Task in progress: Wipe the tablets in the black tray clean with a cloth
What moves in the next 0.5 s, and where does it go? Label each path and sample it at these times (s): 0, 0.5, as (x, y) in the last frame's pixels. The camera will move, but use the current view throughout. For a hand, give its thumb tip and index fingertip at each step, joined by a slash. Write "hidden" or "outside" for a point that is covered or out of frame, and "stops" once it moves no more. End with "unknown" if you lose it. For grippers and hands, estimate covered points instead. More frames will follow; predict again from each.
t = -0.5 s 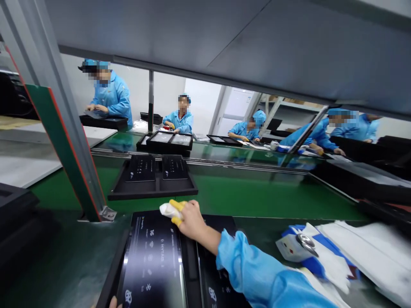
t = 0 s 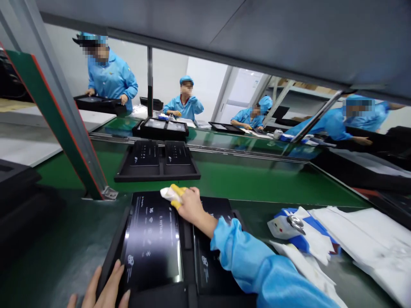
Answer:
white wiping cloth: (170, 194) (136, 232)
right hand: (172, 206)/(172, 195) (144, 246)/(138, 223)

